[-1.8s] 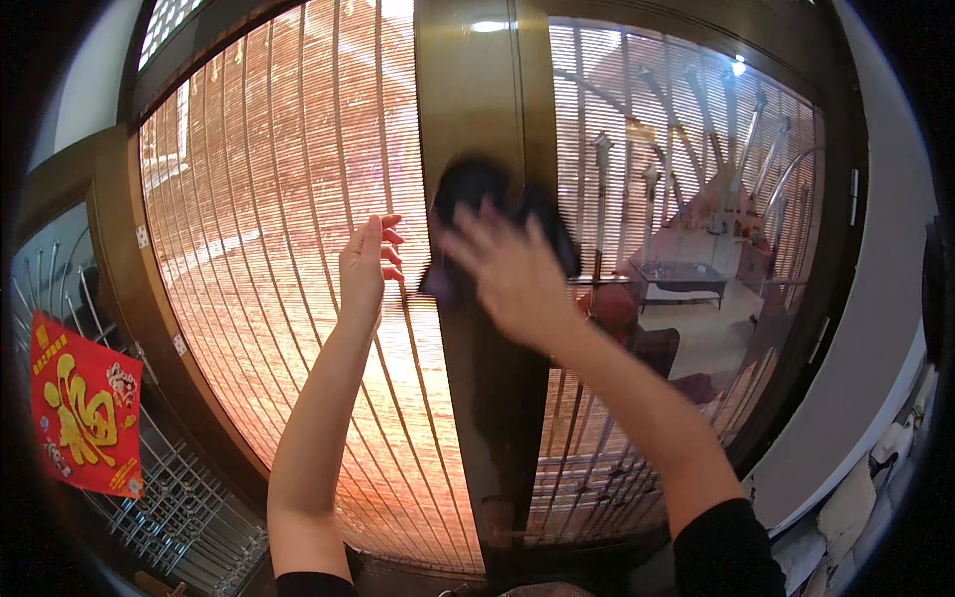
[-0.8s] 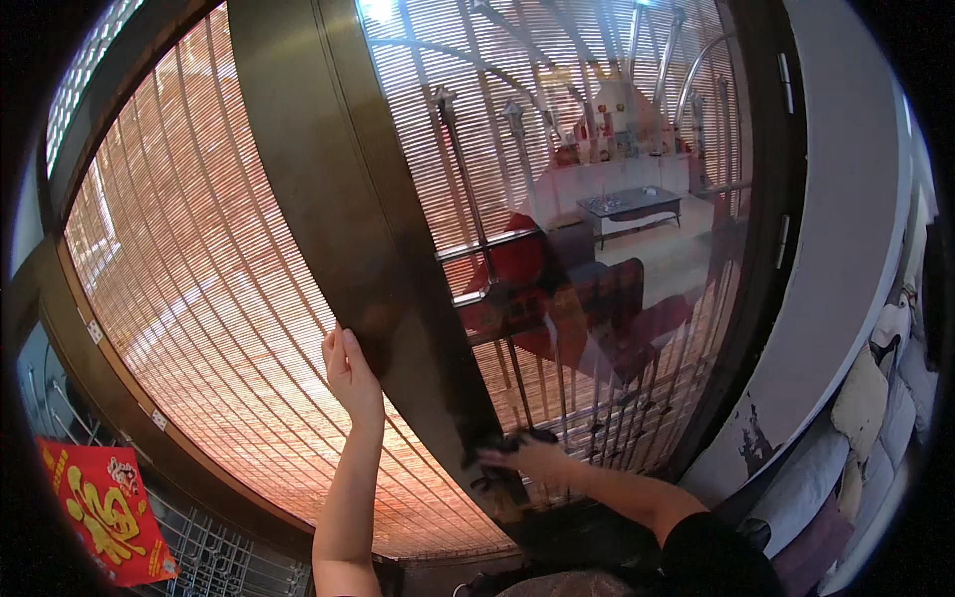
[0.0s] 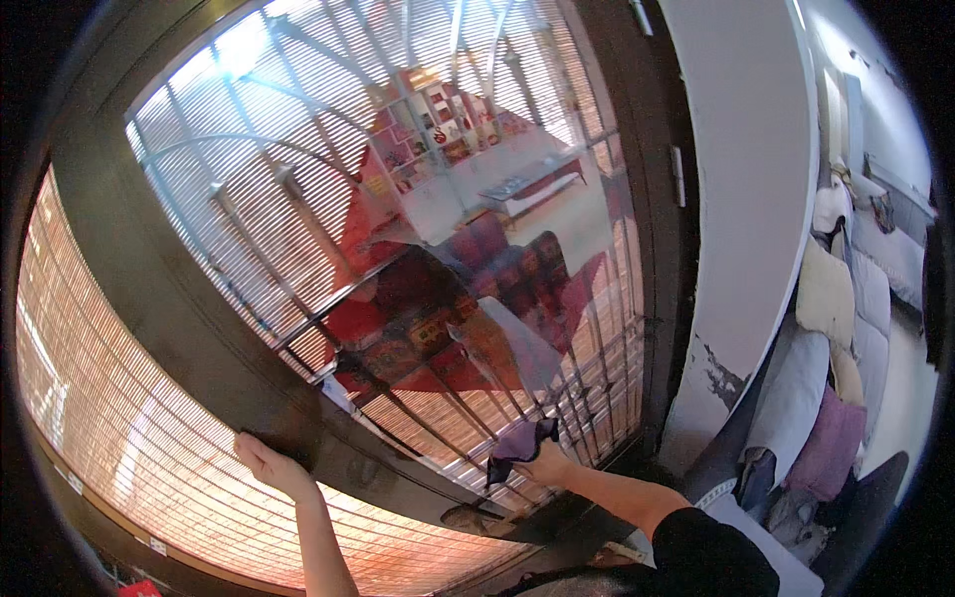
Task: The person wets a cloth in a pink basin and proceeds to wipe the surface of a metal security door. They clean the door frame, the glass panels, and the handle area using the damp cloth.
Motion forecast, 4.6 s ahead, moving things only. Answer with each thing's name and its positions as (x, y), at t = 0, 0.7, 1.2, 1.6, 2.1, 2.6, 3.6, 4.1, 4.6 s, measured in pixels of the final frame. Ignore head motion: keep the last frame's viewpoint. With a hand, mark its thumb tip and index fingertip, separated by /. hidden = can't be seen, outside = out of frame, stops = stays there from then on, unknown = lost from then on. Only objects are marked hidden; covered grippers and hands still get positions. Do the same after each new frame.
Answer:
dark purple cleaning cloth: (519, 445) (617, 376) (630, 231) (643, 211) (667, 240) (648, 228) (615, 48) (654, 95) (658, 98)
left hand: (242, 440)/(246, 428) (236, 440)/(229, 432) (234, 440)/(230, 432) (233, 437)/(227, 429) (232, 440)/(227, 432) (236, 440)/(231, 433) (312, 305)/(289, 255) stops
right hand: (512, 465)/(497, 446) (583, 369)/(606, 354) (609, 250)/(626, 226) (626, 225)/(636, 216) (649, 249)/(652, 244) (639, 219)/(645, 228) (591, 57)/(597, 52) (631, 77)/(630, 82) (640, 105)/(642, 95)

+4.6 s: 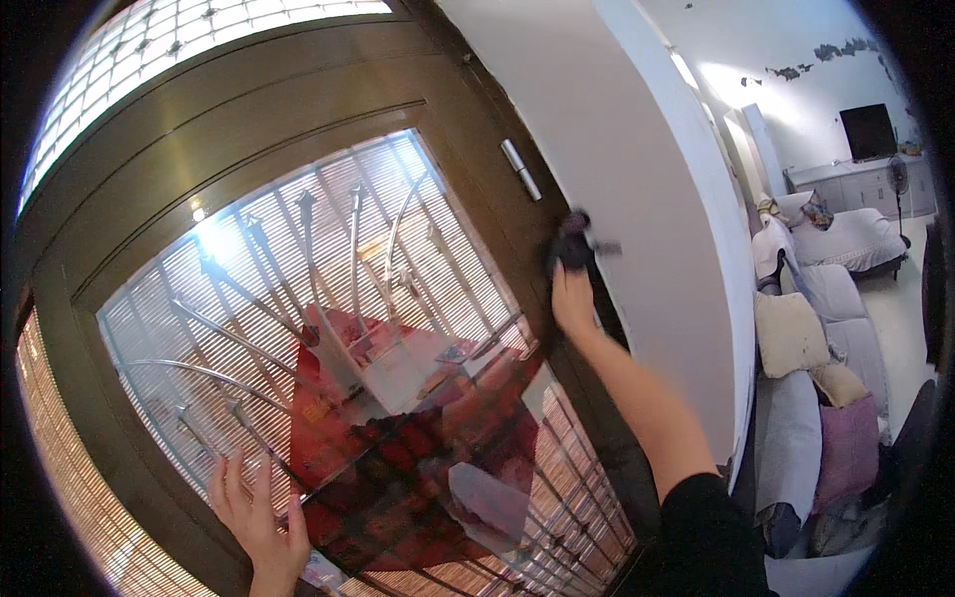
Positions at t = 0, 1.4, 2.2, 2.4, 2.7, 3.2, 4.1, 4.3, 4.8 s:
dark purple cleaning cloth: (573, 246) (532, 518) outside outside (394, 557) outside (256, 573) outside outside
left hand: (285, 503)/(260, 463) (286, 595)/(242, 578) outside outside outside outside outside outside outside
right hand: (557, 260)/(559, 247) (522, 553)/(510, 525) outside outside (410, 577)/(374, 573) outside (276, 589)/(240, 582) outside outside

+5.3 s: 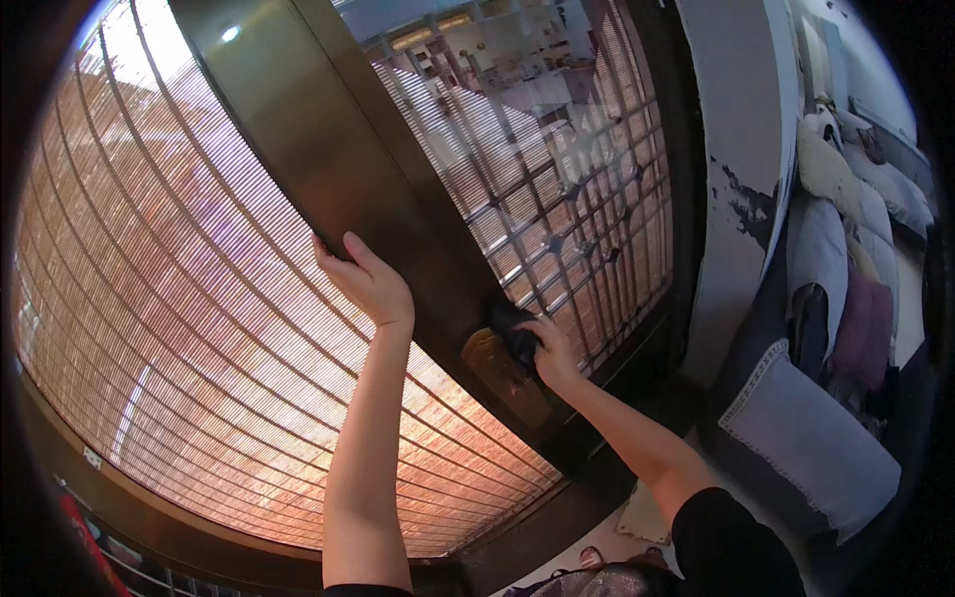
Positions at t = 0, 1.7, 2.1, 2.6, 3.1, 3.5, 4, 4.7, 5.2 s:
dark purple cleaning cloth: (513, 328) (508, 359) (532, 354) (504, 306) (629, 307) (609, 201) (635, 164) (665, 149) (668, 245)
left hand: (348, 237)/(318, 235) (363, 233)/(324, 232) (359, 232)/(323, 229) (346, 240)/(323, 232) (352, 222)/(307, 227) (513, 181)/(506, 144) (510, 213)/(511, 185) (537, 193)/(535, 167) (526, 198)/(529, 176)
right hand: (528, 344)/(511, 326) (537, 371)/(522, 352) (526, 371)/(522, 349) (462, 336)/(475, 296) (606, 292)/(611, 288) (586, 209)/(590, 194) (608, 172)/(617, 154) (647, 155)/(650, 142) (655, 243)/(658, 236)

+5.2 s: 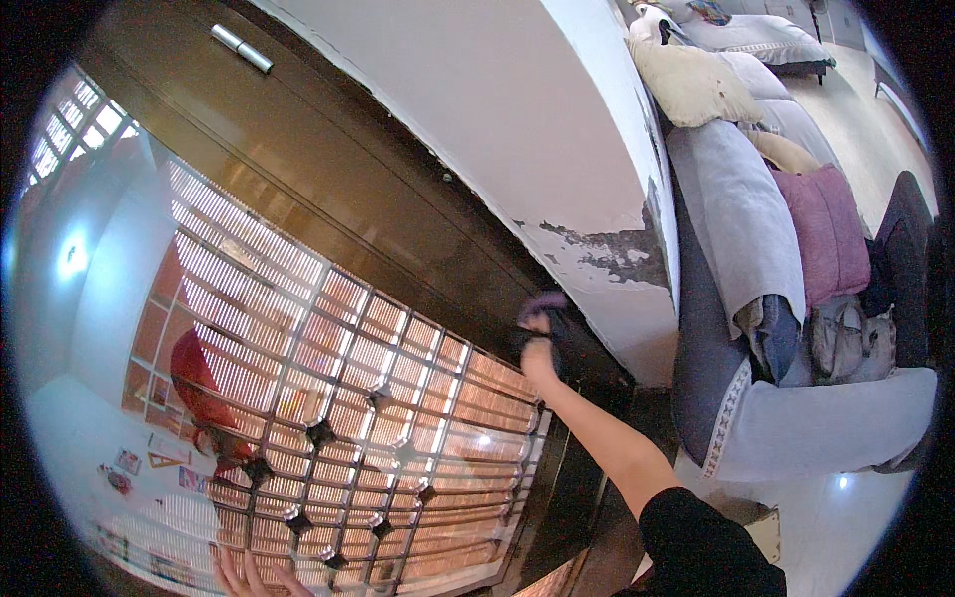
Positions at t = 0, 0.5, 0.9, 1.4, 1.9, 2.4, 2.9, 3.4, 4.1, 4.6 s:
dark purple cleaning cloth: (540, 327) (565, 310) (416, 181) (541, 339) (525, 484) (535, 514) (578, 503) (520, 392) (561, 339) (579, 353)
left hand: (263, 564)/(243, 552) (280, 561)/(261, 548) (285, 563)/(258, 545) (278, 567)/(261, 551) (353, 596)/(344, 586) outside outside (481, 557)/(477, 544) (516, 500)/(518, 486) (536, 526)/(533, 515)
right hand: (521, 337)/(522, 323) (544, 315)/(545, 307) (395, 205)/(402, 171) (513, 347)/(518, 343) (520, 495)/(520, 483) (541, 506)/(528, 502) (586, 487)/(575, 485) (494, 418)/(503, 388) (551, 355)/(552, 336) (562, 370)/(566, 351)

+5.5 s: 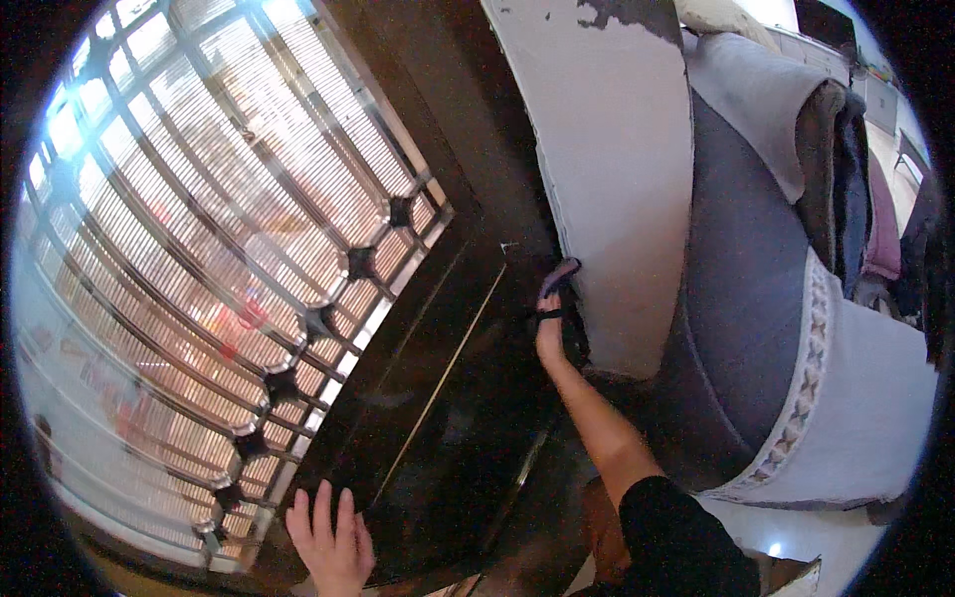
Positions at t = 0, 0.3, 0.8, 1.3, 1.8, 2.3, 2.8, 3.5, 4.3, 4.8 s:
dark purple cleaning cloth: (561, 303) (570, 345) (500, 335) (496, 313) (354, 491) (346, 561) (305, 581) (444, 435) (479, 380) (473, 364)
left hand: (358, 516)/(347, 491) (354, 519)/(336, 489) (352, 523)/(332, 491) (353, 541)/(341, 514) outside (183, 585)/(173, 571) (176, 581)/(163, 558) outside/(170, 578) outside/(163, 586) (162, 595)/(162, 571)
right hand: (547, 297)/(547, 286) (558, 348)/(566, 344) (445, 374)/(463, 335) (475, 315)/(482, 292) (369, 521)/(340, 514) (362, 583)/(339, 573) outside/(292, 588) (432, 459)/(416, 431) (457, 406)/(462, 375) (457, 352)/(464, 320)

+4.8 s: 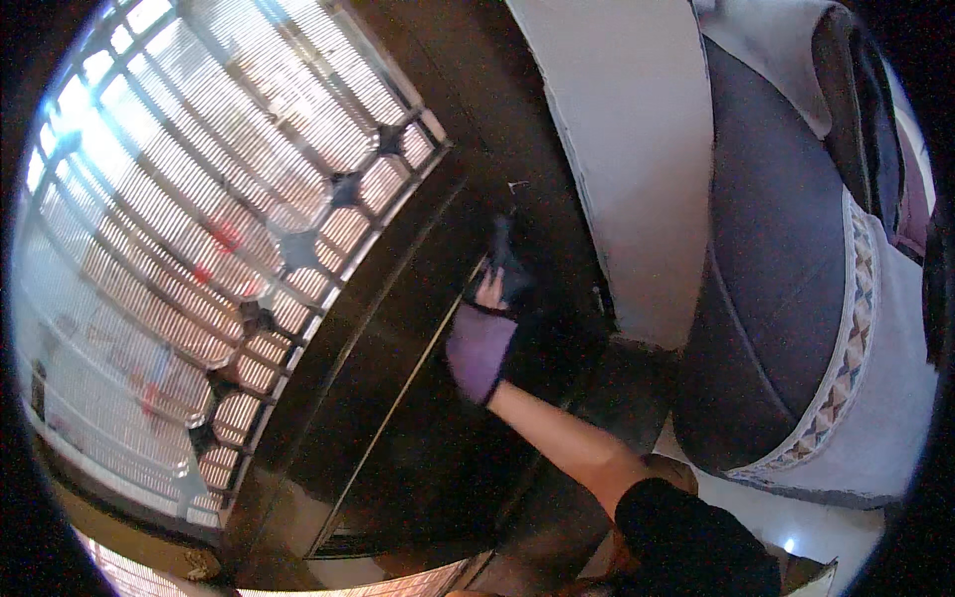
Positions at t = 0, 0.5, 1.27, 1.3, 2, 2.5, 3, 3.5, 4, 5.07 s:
dark purple cleaning cloth: (486, 321) (558, 401) (540, 414) (540, 419) (489, 451) (478, 510) (537, 454) (454, 555) (503, 496) (508, 515)
left hand: (153, 561)/(157, 538) (147, 572)/(144, 541) (147, 570)/(142, 551) (149, 569)/(142, 554) (158, 570)/(148, 560) (158, 572)/(144, 561) (156, 564)/(142, 556) (153, 565)/(142, 557) (152, 568)/(139, 562) (148, 592)/(137, 575)
right hand: (469, 308)/(477, 273) (566, 375)/(576, 369) (510, 409)/(518, 391) (510, 418)/(518, 400) (469, 466)/(471, 444) (456, 493)/(472, 474) (506, 439)/(518, 432) (433, 554)/(440, 543) (480, 501)/(489, 493) (477, 479)/(486, 472)

